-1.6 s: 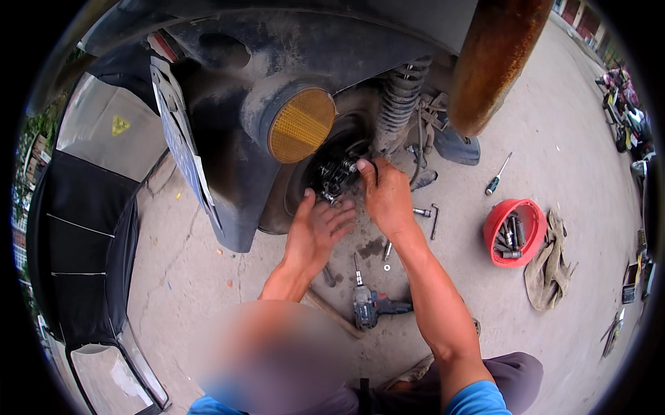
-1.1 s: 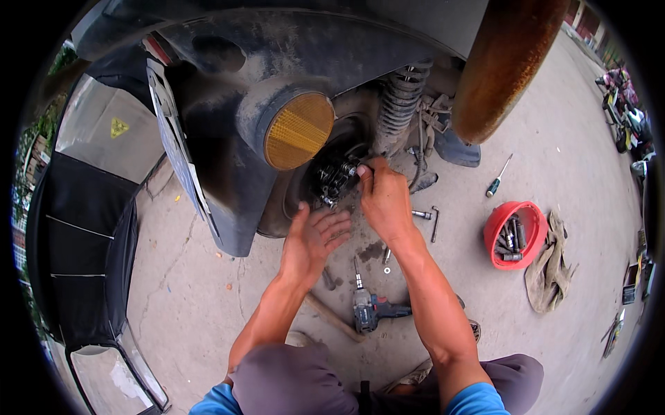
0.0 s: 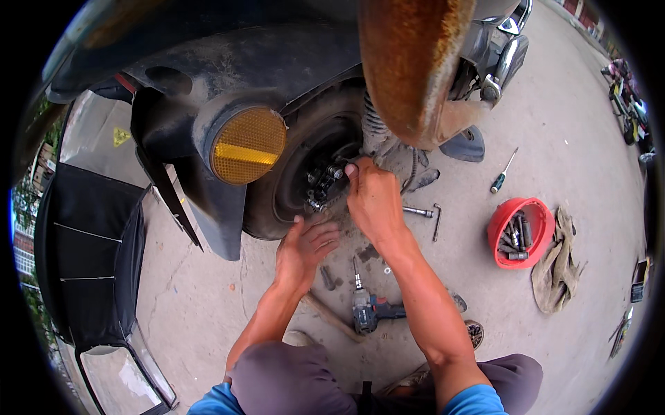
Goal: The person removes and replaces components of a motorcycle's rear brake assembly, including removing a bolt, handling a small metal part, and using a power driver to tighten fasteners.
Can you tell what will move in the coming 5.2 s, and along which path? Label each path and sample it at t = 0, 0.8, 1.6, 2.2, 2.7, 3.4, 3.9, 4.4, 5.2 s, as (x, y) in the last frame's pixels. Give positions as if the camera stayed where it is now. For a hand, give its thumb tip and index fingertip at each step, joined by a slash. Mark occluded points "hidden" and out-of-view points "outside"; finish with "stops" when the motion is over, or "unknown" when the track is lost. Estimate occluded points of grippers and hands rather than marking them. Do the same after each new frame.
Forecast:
scooter rear wheel with black tire: (306, 166) (289, 217) (277, 234) (272, 218) (285, 227) stops
small silver bolt: (315, 204) (315, 204) hidden hidden hidden hidden hidden (313, 220) (318, 224)
left hand: (296, 216)/(324, 217) (292, 228)/(282, 218) (308, 221)/(275, 203) (301, 220)/(259, 204) (339, 243)/(341, 239) (337, 202)/(344, 195) (336, 204)/(352, 198) (344, 209)/(349, 200) (349, 216)/(354, 217)
right hand: (351, 162)/(358, 173) (369, 167)/(367, 186) (347, 200)/(356, 206) (345, 197)/(360, 202) (357, 195)/(358, 199) (354, 202)/(355, 196) (347, 205)/(350, 201) (349, 211)/(353, 201) (354, 223)/(353, 216)

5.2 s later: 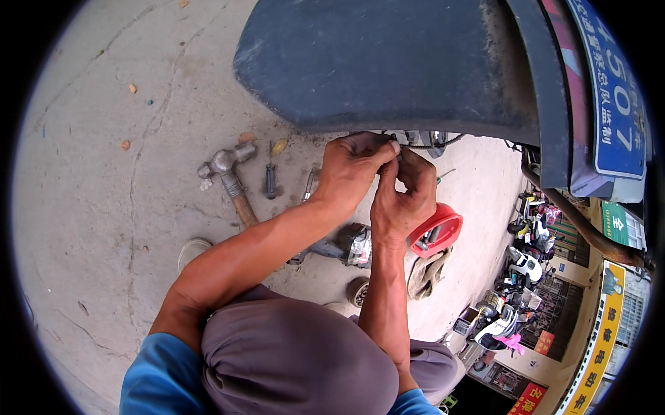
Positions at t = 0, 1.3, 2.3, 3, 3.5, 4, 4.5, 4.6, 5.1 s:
small silver bolt: (399, 148) (388, 149) (382, 158) (410, 144) (407, 138) (396, 138) (396, 128) (398, 128) (396, 135)
left hand: (391, 148)/(392, 152) (382, 147)/(383, 150) (373, 141)/(372, 147) (395, 126)/(394, 126) (400, 120)/(394, 118) (381, 116)/(381, 115) (381, 114)/(377, 112) (383, 113)/(378, 112) (391, 118)/(386, 116)
right hand: (392, 158)/(403, 155) (383, 160)/(394, 156) (376, 165)/(391, 158) (413, 148)/(416, 146) (411, 146)/(408, 142) (408, 144)/(399, 139) (401, 135)/(396, 134) (400, 134)/(396, 134) (400, 139)/(404, 143)

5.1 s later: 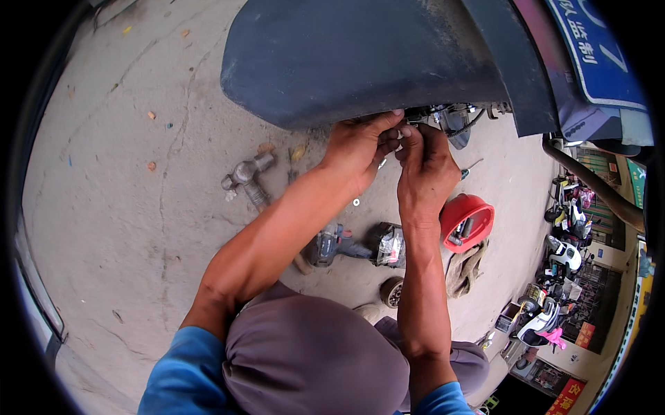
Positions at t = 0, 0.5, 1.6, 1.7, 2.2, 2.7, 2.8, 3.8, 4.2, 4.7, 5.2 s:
left hand: (396, 110)/(393, 109) (396, 115)/(392, 109) (402, 120)/(403, 114) (404, 123)/(402, 115) (394, 131)/(392, 127) (371, 141)/(369, 131) (371, 142)/(369, 133) (294, 133)/(253, 107) (304, 122)/(301, 105) (297, 129)/(293, 117) (335, 212)/(316, 202)
right hand: (409, 130)/(415, 134) (420, 121)/(406, 132) (420, 125)/(407, 137) (419, 126)/(413, 134) (425, 131)/(413, 141) (420, 139)/(420, 142) (419, 137)/(418, 143) (421, 133)/(410, 144) (414, 131)/(411, 148) (426, 123)/(408, 142) (384, 165)/(372, 178)

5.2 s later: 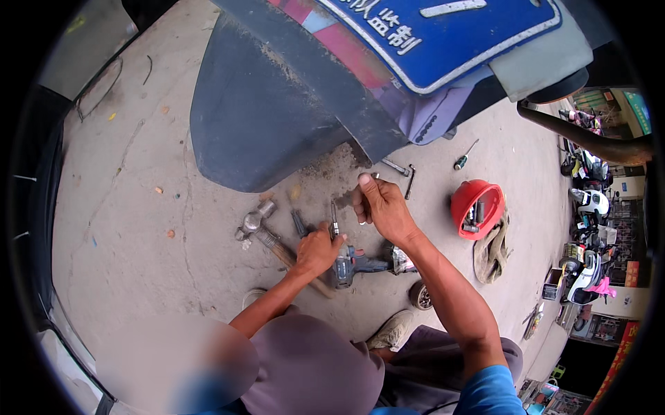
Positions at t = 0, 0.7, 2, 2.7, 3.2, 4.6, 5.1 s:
cordless impact driver: (351, 265) (410, 288) (462, 240) (470, 237) (473, 236) (519, 216) (518, 210)
scooter rear wheel with black tire: hidden (341, 95) (341, 95) (340, 89) (309, 79) (321, 81) (314, 79)
left hand: (343, 236)/(325, 231) (394, 228)/(384, 216) (357, 182)/(348, 190) (282, 146)/(240, 110) (286, 168)/(260, 138) (267, 154)/(216, 115) (269, 133)/(220, 100)
right hand: (368, 184)/(362, 198) (369, 290)/(378, 249) (384, 239)/(387, 216) (382, 231)/(387, 218) (381, 228)/(387, 208) (410, 204)/(408, 180) (410, 196)/(412, 181)

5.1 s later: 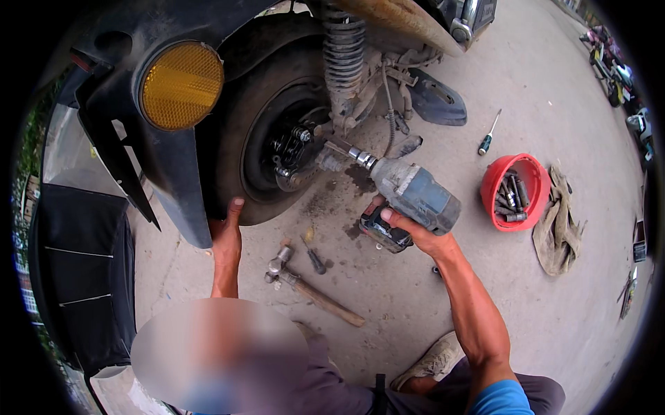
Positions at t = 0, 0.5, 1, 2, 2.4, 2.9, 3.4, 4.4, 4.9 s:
cordless impact driver: (412, 197) (416, 195) (420, 196) (411, 236) (395, 240) (396, 240) (399, 237) (410, 232) (415, 237)
scooter rear wheel with black tire: (275, 137) (282, 133) (291, 138) (277, 144) (277, 144) (277, 144) (277, 144) (286, 185) hidden
left hand: (243, 198)/(209, 184) (287, 221)/(251, 204) (283, 215)/(264, 205) (357, 183)/(373, 191) (340, 195)/(352, 206) (333, 191)/(353, 195) (249, 235)/(229, 225) (288, 214)/(262, 200) (307, 218)/(291, 206)
right hand: (385, 211)/(383, 194) (389, 210)/(389, 189) (393, 214)/(394, 188) (387, 249)/(392, 223) (370, 256)/(374, 228) (369, 252)/(370, 226) (368, 257)/(365, 229) (383, 250)/(384, 219) (389, 250)/(392, 216)

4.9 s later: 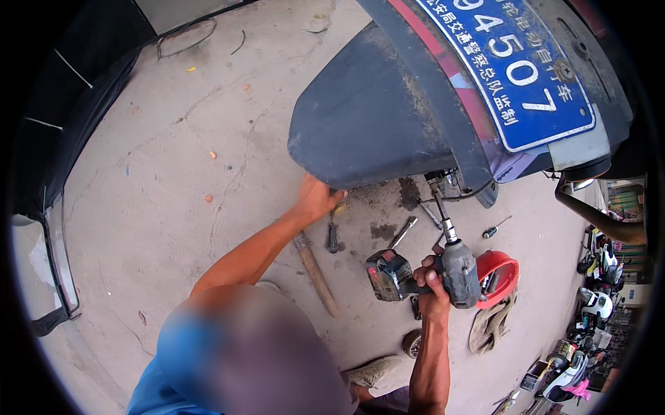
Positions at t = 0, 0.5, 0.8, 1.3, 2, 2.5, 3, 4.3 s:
cordless impact driver: (451, 272) (454, 272) (454, 269) (455, 270) (448, 264) (440, 264) (469, 257) (472, 247)
left hand: (347, 191)/(337, 169) (359, 193)/(347, 163) (363, 193)/(349, 163) (367, 183)/(358, 157) (353, 186)/(344, 176) (423, 191)/(428, 198) (464, 187)/(465, 192) (338, 177)/(308, 135)
right hand: (430, 271)/(436, 244) (432, 271)/(437, 247) (430, 270)/(439, 245) (431, 270)/(441, 244) (423, 263)/(432, 240) (412, 263)/(424, 244) (441, 259)/(449, 236) (450, 242)/(458, 222)

